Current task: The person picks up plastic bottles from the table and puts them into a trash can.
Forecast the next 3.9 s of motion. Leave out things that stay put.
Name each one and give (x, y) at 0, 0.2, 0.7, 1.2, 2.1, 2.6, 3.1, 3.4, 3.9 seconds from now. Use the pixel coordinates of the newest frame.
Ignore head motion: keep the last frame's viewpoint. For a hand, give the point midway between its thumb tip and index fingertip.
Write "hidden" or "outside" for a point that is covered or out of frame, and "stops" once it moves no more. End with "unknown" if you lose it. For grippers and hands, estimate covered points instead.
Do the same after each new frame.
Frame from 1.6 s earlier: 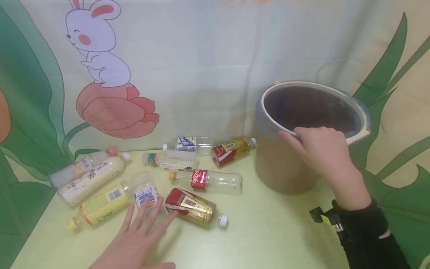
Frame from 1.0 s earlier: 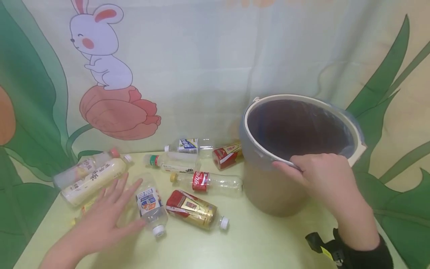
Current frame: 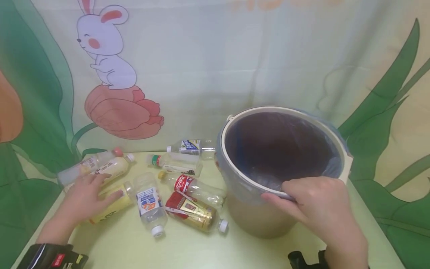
brown trash can with liner: (277, 170) (277, 171) (270, 166) (260, 162) (262, 163) (259, 162) (250, 164) stops
yellow-label bottle: (106, 205) (108, 202) (112, 200) (110, 201) (153, 143) (224, 119) (255, 124) (247, 129) (247, 152)
left hand: (123, 178) (127, 182) (130, 186) (126, 190) (161, 138) (217, 118) (252, 126) (246, 132) (242, 151)
right hand: (273, 196) (274, 195) (269, 188) (260, 181) (261, 182) (260, 180) (253, 180) stops

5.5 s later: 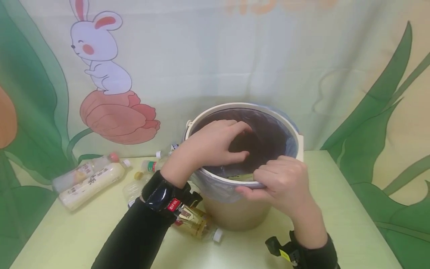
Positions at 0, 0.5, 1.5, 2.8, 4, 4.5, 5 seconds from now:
cream bottle with white cap: (93, 185) (93, 185) (93, 185) (101, 184) (102, 190) (102, 190) (104, 179)
left hand: (240, 142) (233, 122) (118, 152) (113, 172) (117, 182) (118, 179) (120, 168)

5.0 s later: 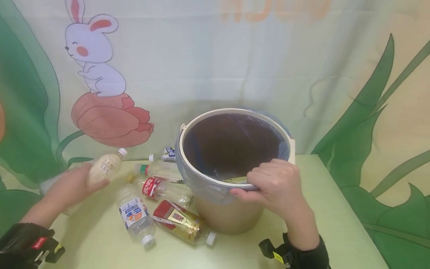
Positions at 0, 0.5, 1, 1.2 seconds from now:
cream bottle with white cap: (95, 179) (116, 144) (172, 102) (200, 96)
left hand: (112, 171) (130, 142) (178, 106) (199, 101)

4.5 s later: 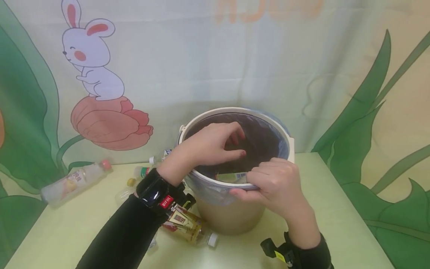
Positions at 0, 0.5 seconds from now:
left hand: (235, 144) (221, 130)

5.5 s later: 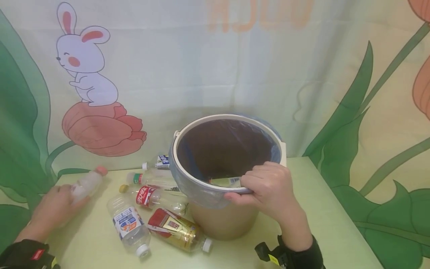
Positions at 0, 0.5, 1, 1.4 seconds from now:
frosted bottle with pink cap: (79, 192) (85, 169) (116, 139) (142, 115)
left hand: (91, 190) (97, 170) (122, 136) (146, 118)

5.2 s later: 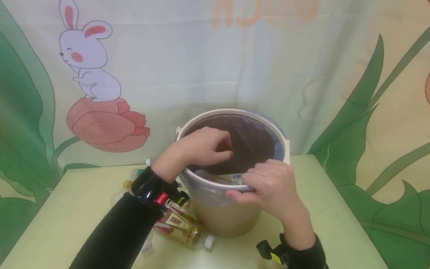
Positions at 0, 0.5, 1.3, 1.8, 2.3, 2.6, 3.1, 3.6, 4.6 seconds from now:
clear bottle with blue and orange label: (147, 244) (147, 244) (147, 244) (147, 244) (147, 244) (131, 221) (132, 220) (133, 219) (120, 217)
left hand: (224, 150) (218, 128) (164, 139) (134, 166) (131, 189) (134, 196) (136, 198) (134, 196) (125, 199)

